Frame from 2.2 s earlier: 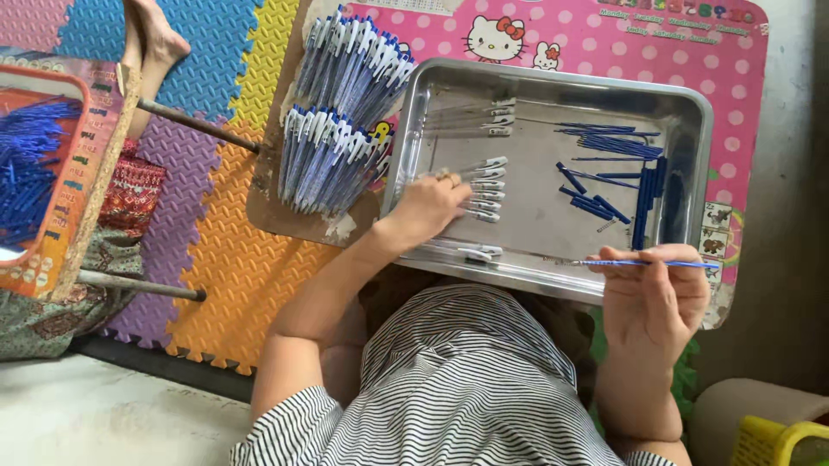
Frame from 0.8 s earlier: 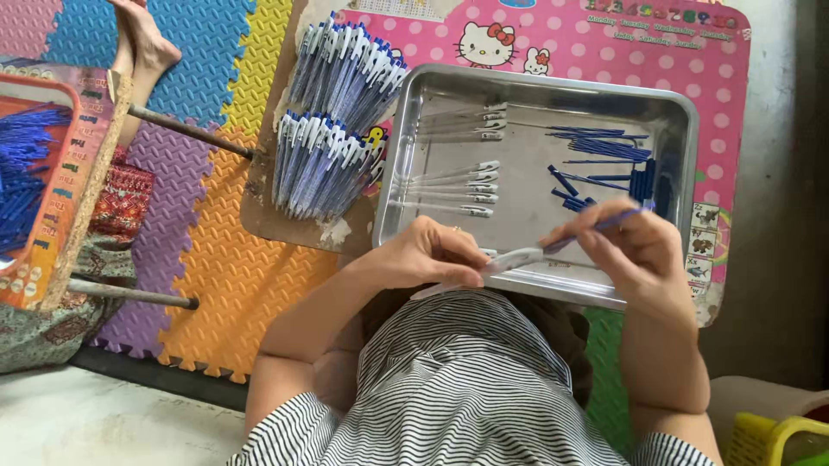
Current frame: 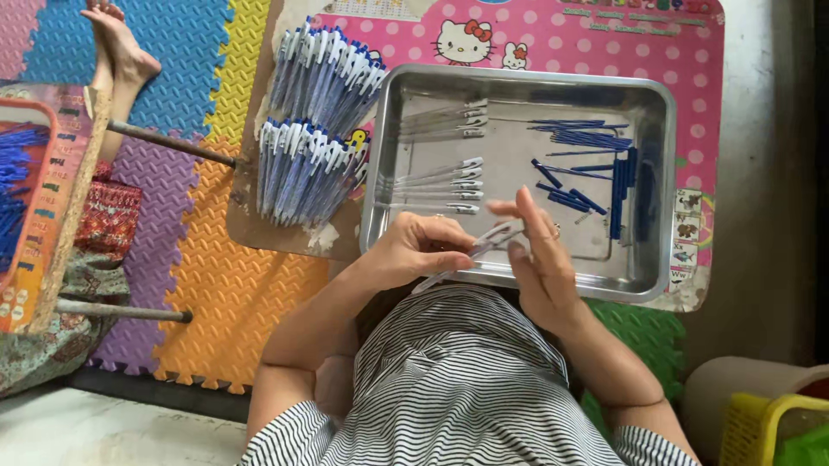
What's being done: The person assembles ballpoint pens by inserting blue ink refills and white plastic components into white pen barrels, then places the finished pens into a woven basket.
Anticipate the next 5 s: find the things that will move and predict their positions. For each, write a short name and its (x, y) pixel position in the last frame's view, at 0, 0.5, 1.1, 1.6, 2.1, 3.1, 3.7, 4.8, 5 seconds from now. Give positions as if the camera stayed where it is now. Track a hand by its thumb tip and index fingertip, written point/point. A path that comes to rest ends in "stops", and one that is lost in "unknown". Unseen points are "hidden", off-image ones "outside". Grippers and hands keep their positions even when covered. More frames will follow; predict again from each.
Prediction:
clear pen barrel with white clip: (466, 256) (451, 252) (479, 230) (493, 269) (501, 274) (500, 251) (527, 252) stops
short blue pen plunger: (547, 175) (549, 176) (521, 242) (596, 228) (575, 241) (551, 219) (588, 222) stops
left hand: (473, 265)/(480, 248) (451, 261)/(453, 245) (480, 242)/(484, 223) (494, 286)/(504, 263) (498, 295)/(509, 266) (495, 262)/(496, 238) (502, 286)/(520, 252) (502, 266)/(505, 246) (511, 262)/(507, 248)
right hand: (516, 242)/(522, 188) (562, 187)/(568, 182) (542, 255)/(538, 243) (646, 218)/(646, 206) (602, 234)/(601, 221) (569, 211)/(562, 207) (609, 221)/(587, 203) (498, 252)/(491, 210) (497, 259)/(489, 216)

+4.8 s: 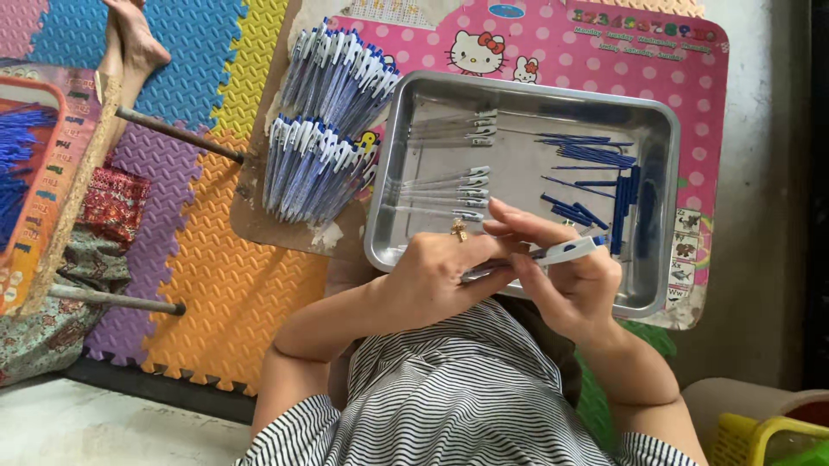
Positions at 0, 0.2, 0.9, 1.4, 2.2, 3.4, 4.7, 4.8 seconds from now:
clear pen barrel with white clip: (531, 260) (534, 257) (523, 268) (525, 265) (533, 274) (527, 281) (285, 171) (288, 169)
short blue pen plunger: (598, 241) (599, 237) (587, 256) (590, 253) (600, 261) (592, 272) hidden hidden
left hand: (514, 272)/(518, 253) (523, 268)/(521, 255) (512, 275)/(516, 263) (516, 272)/(519, 261) (520, 284)/(522, 274) (513, 286)/(521, 276) (290, 161)/(279, 151) (290, 161)/(280, 151)
right hand: (512, 258)/(508, 216) (510, 265)/(504, 222) (603, 239)/(524, 261) (602, 249)/(536, 258) (517, 276)/(524, 248) (511, 289)/(525, 270) (577, 258)/(571, 238) (580, 256)/(574, 238)

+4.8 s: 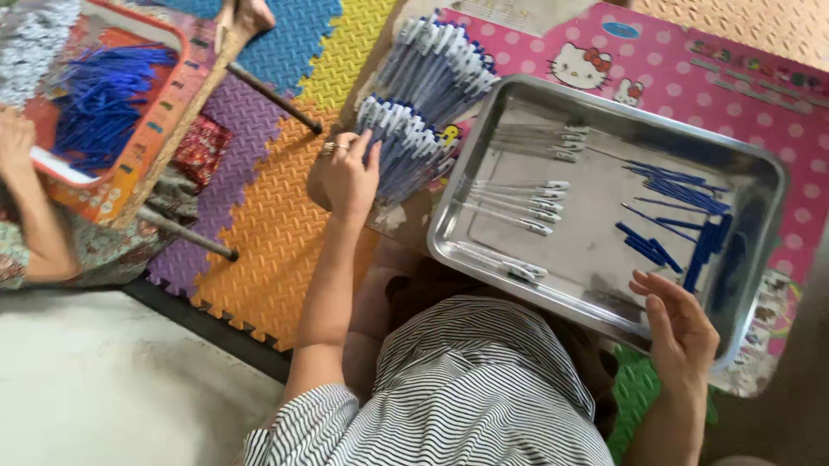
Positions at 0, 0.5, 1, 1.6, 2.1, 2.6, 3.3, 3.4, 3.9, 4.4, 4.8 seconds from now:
clear pen barrel with white clip: (505, 217) (505, 217) (508, 219) (526, 212) (548, 257) (567, 277) (555, 224) (559, 242) (577, 265) (571, 264) (570, 276)
thin blue ink refill: hidden (665, 221) (665, 221) (672, 218) (670, 311) (694, 332) (813, 309) (815, 318) (777, 326) (716, 329) (689, 323)
left hand: (377, 142)/(370, 132) (515, 214)/(521, 225) (527, 225)/(525, 231) (533, 220)/(554, 205) (551, 268)/(569, 251) (564, 289)/(584, 274) (565, 241)/(573, 215) (576, 268)/(586, 252) (593, 292)/(594, 281) (593, 291)/(608, 275) (591, 297)/(609, 280)
right hand: (653, 298)/(649, 278) (660, 300)/(657, 279) (677, 240)/(672, 229) (686, 245)/(678, 227) (682, 326)/(675, 304) (724, 349)/(699, 327) outside/(828, 306) outside (815, 338)/(783, 319) (729, 335)/(723, 325) (703, 332)/(697, 321)

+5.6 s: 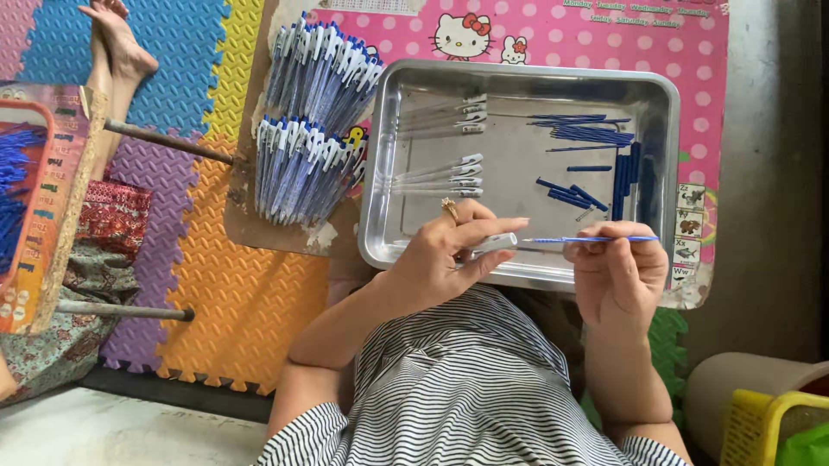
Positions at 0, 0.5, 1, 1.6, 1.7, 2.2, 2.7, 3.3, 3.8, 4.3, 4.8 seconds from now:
clear pen barrel with white clip: (478, 247) (494, 265) (492, 269) (485, 247) (471, 238) (448, 240) (472, 245) (484, 263) (493, 281) (500, 279) (507, 274)
thin blue ink refill: (591, 239) (596, 235) (581, 210) hidden hidden hidden hidden hidden hidden hidden hidden
short blue pen plunger: hidden hidden hidden (562, 189) (562, 189) (546, 182) (530, 239) (567, 219) (549, 234) (541, 234) (537, 232)
left hand: (510, 252)/(524, 220) (501, 277)/(535, 253) (499, 274)/(536, 259) (491, 256)/(521, 242) (476, 252)/(502, 232) (459, 250)/(480, 229) (492, 259)/(497, 245) (494, 279)/(524, 260) (494, 299)/(534, 287) (501, 301)/(546, 295) (504, 301)/(547, 296)
right hand: (622, 242)/(609, 230) (596, 235)/(593, 218) (586, 197)/(620, 135) (569, 237)/(536, 169) (607, 195)/(598, 150) (547, 186)/(543, 168) (549, 240)/(543, 227) (595, 215)/(587, 200) (564, 226)/(550, 215) (537, 241)/(526, 239) (556, 267)/(533, 205)

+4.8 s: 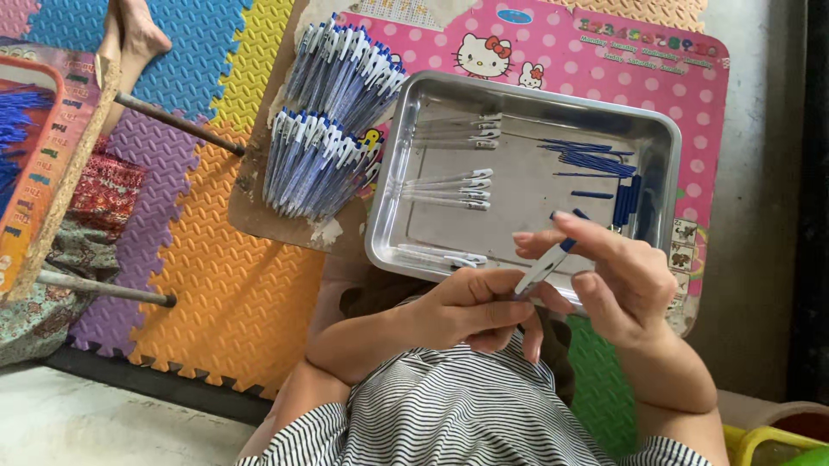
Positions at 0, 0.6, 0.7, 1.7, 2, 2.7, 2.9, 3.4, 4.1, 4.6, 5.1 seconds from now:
clear pen barrel with white clip: (528, 281) (529, 264) (529, 263) (507, 249) (505, 252) (308, 163) (311, 162) hidden hidden hidden hidden
short blue pen plunger: (567, 242) (560, 231) (560, 228) (536, 210) (534, 213) hidden hidden hidden hidden hidden hidden
left hand: (522, 307)/(563, 306) (524, 284)/(550, 268) (525, 283)/(549, 267) (510, 262)/(536, 258) (503, 267)/(528, 254) (305, 176)/(302, 151) (311, 197)/(326, 163) (339, 182)/(353, 160) (491, 255)/(498, 244) (513, 275)/(524, 265) (497, 266)/(503, 253)
right hand: (582, 277)/(562, 217) (509, 267)/(502, 230) (505, 271)/(501, 235) (518, 245)/(471, 226) (488, 256)/(468, 223) (630, 243)/(652, 221) (626, 243)/(647, 221) (619, 242)/(640, 222) (618, 243)/(636, 223) (613, 229)/(625, 207) (594, 178)/(599, 171)

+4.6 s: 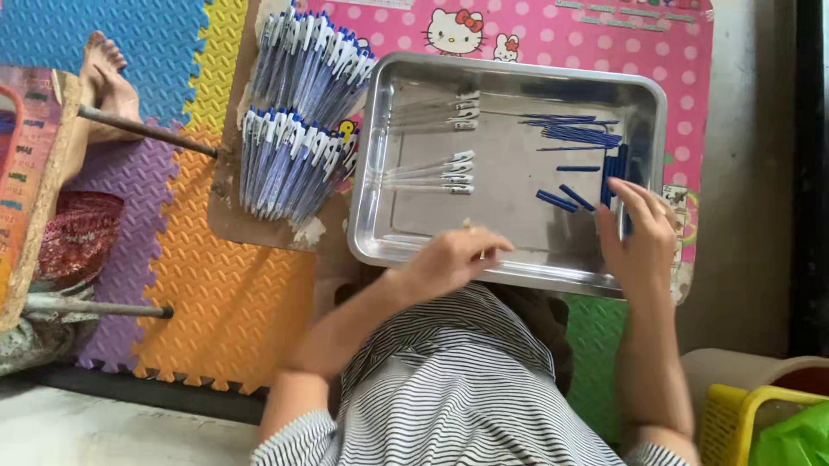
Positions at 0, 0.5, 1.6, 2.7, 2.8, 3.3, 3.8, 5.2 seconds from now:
thin blue ink refill: (573, 149) (578, 148) (555, 270) (592, 241) (590, 240) (581, 244) (578, 250) (464, 238)
clear pen barrel with white clip: hidden hidden hidden (430, 242) (432, 231) (434, 217) (465, 258) (457, 244)
left hand: (500, 263)/(510, 252) (481, 256)/(486, 243) (465, 285)/(463, 256) (436, 252)/(436, 234) (433, 241)/(433, 228) (420, 229)/(434, 215) (436, 265)/(444, 253) (450, 270)/(462, 245)
right hand: (599, 206)/(610, 182) (579, 153)/(583, 145) (569, 271)/(566, 264) (609, 247)/(601, 236) (607, 248)/(599, 237) (595, 249)/(587, 239) (600, 253)/(593, 244) (493, 238)/(493, 199)

